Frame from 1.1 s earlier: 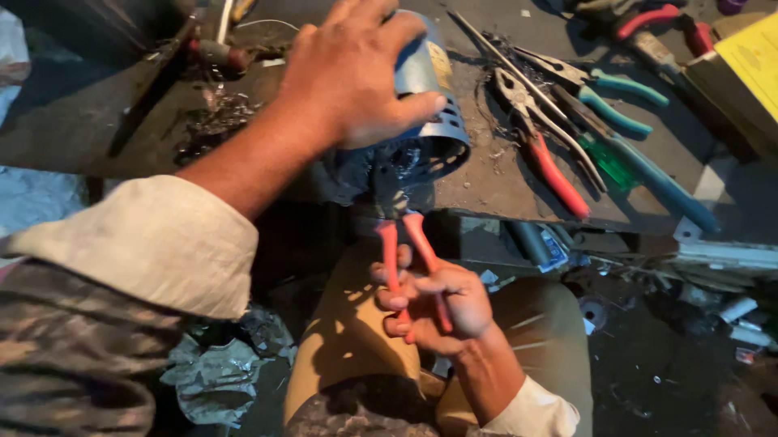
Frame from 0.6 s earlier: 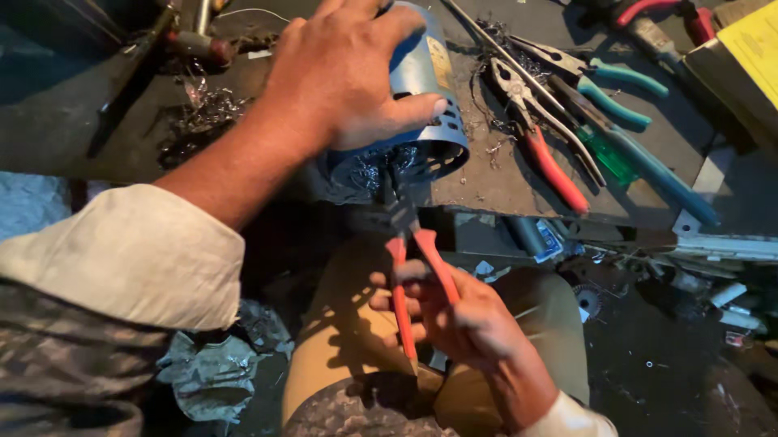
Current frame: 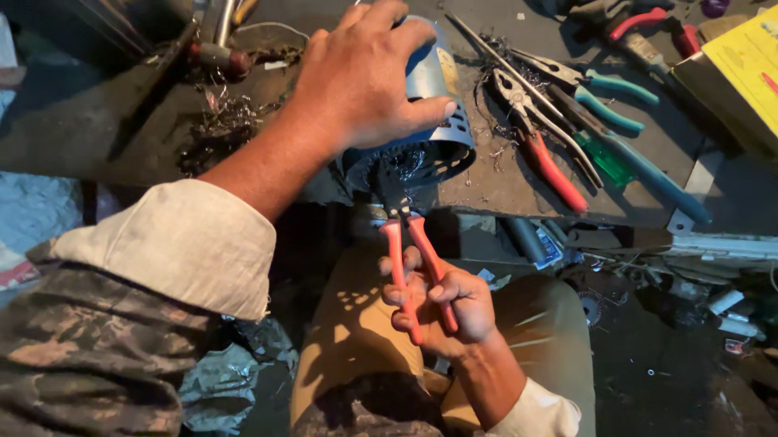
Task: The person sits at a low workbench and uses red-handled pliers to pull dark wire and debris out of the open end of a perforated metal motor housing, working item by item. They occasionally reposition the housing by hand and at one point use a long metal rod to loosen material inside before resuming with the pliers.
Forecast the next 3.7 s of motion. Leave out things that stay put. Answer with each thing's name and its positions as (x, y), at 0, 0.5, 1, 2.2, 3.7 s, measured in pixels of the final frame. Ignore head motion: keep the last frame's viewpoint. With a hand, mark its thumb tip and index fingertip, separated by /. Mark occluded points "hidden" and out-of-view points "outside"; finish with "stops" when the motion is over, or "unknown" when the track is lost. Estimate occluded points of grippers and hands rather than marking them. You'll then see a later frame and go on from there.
red-handled pliers: (402, 233) (410, 235) (419, 234) (431, 209) (446, 202)
left hand: (443, 112)/(425, 37) (443, 115)/(426, 39) (443, 109)/(424, 41) (447, 101)/(429, 31) (454, 99)/(434, 32)
right hand: (446, 293)/(400, 247) (445, 306)/(411, 255) (444, 299)/(434, 253) (457, 264)/(455, 233) (472, 261)/(461, 225)

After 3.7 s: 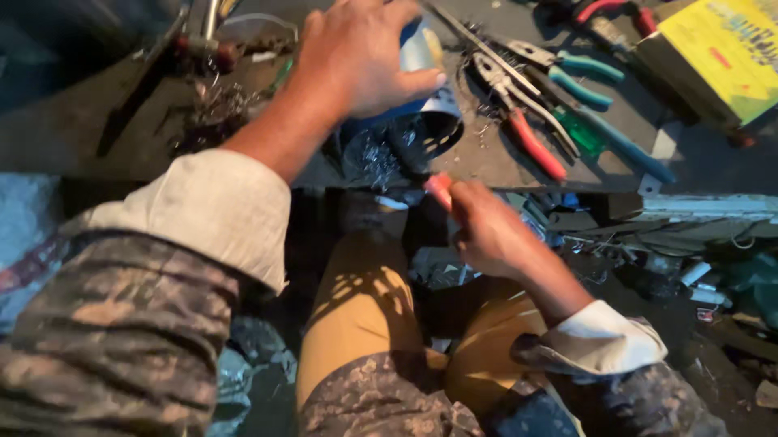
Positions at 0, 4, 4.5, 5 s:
red-handled pliers: (433, 182) (429, 200) (421, 187) (430, 170)
right hand: (461, 236)/(448, 203) (454, 259)/(427, 221) (439, 238)/(424, 217) (431, 228)/(413, 183)

